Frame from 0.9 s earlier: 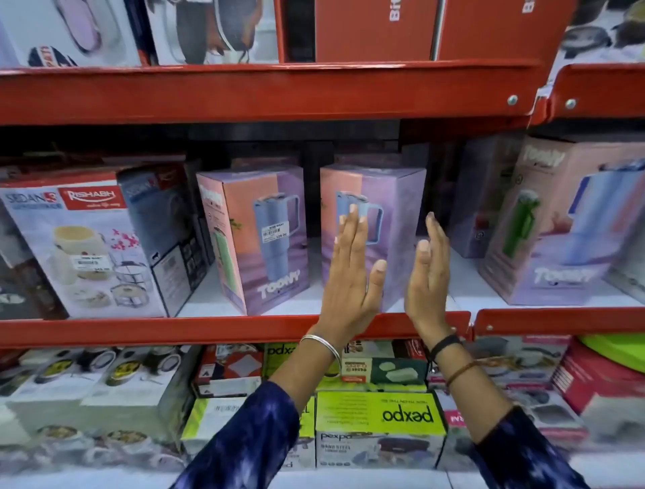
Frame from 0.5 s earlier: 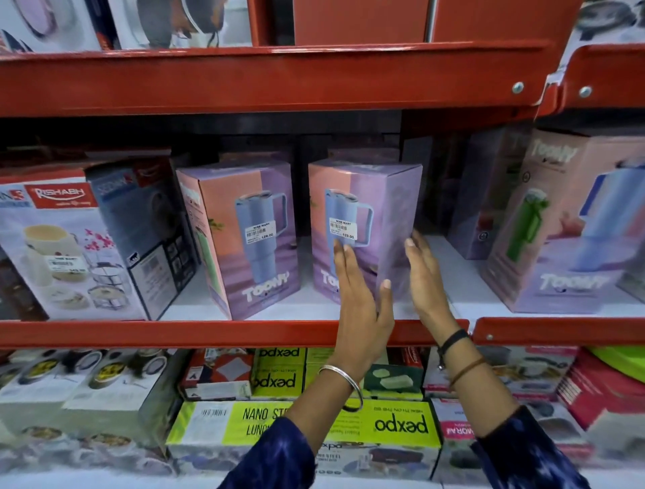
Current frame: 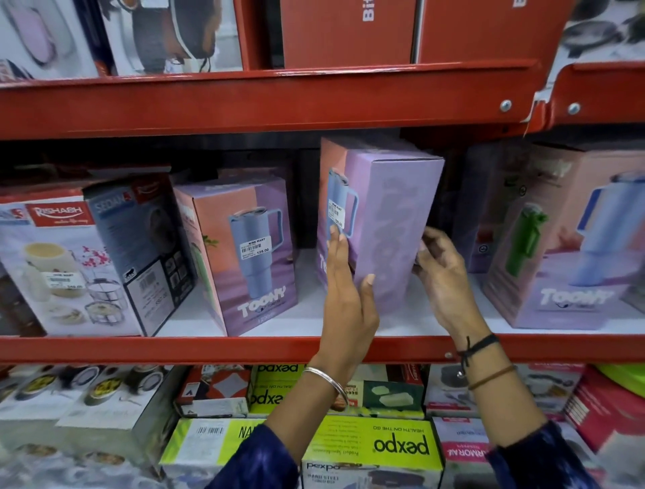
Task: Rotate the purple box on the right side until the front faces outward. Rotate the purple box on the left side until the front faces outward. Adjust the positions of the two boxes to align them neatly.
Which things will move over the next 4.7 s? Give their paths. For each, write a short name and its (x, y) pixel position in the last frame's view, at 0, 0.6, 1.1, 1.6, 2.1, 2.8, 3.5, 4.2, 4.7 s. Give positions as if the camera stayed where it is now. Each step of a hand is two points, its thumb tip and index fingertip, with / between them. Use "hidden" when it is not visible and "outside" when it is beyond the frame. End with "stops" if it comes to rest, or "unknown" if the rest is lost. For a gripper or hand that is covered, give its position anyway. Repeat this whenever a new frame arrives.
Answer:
purple Toony tumbler box: (377, 228) (378, 233) (371, 245) stops
purple Toony tumbler box: (239, 254) (239, 254) (239, 254) (239, 254) (236, 252) (252, 242) (231, 244) (237, 250) (228, 264)
left hand: (370, 272)/(342, 232) (368, 272)/(332, 220) (342, 267)/(321, 225) (318, 275)/(310, 239) (188, 261)/(184, 244) (163, 247)/(210, 235) (149, 237)/(186, 218) (152, 263)/(191, 235) (122, 282)/(172, 250)
right hand: (416, 240)/(408, 228) (388, 260)/(407, 230) (396, 265)/(406, 251) (385, 271)/(408, 251) (209, 296)/(253, 249) (196, 282)/(278, 242) (251, 263)/(270, 220) (283, 257)/(272, 260) (292, 273)/(285, 271)

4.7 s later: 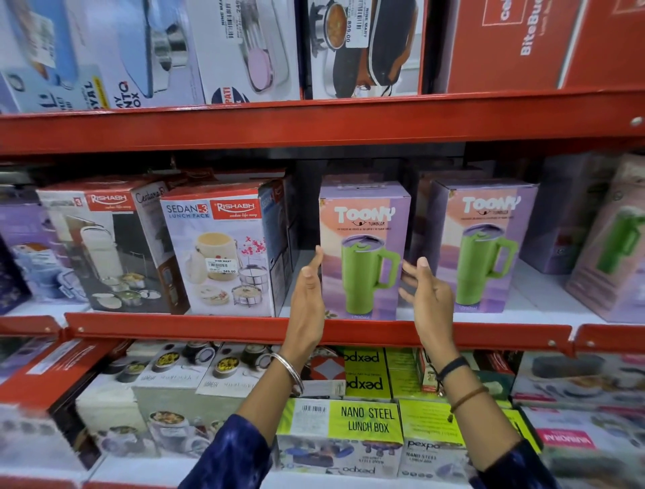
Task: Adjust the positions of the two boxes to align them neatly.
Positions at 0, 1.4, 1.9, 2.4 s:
purple Toony tumbler box: (481, 247) (480, 248) (484, 255) (494, 259)
left hand: (311, 263)/(323, 241) (461, 253)/(441, 234) (464, 256)/(444, 241) (489, 275)/(458, 254)
right hand: (420, 263)/(402, 263) (551, 254)/(516, 251) (567, 265)/(523, 259) (581, 277)/(535, 268)

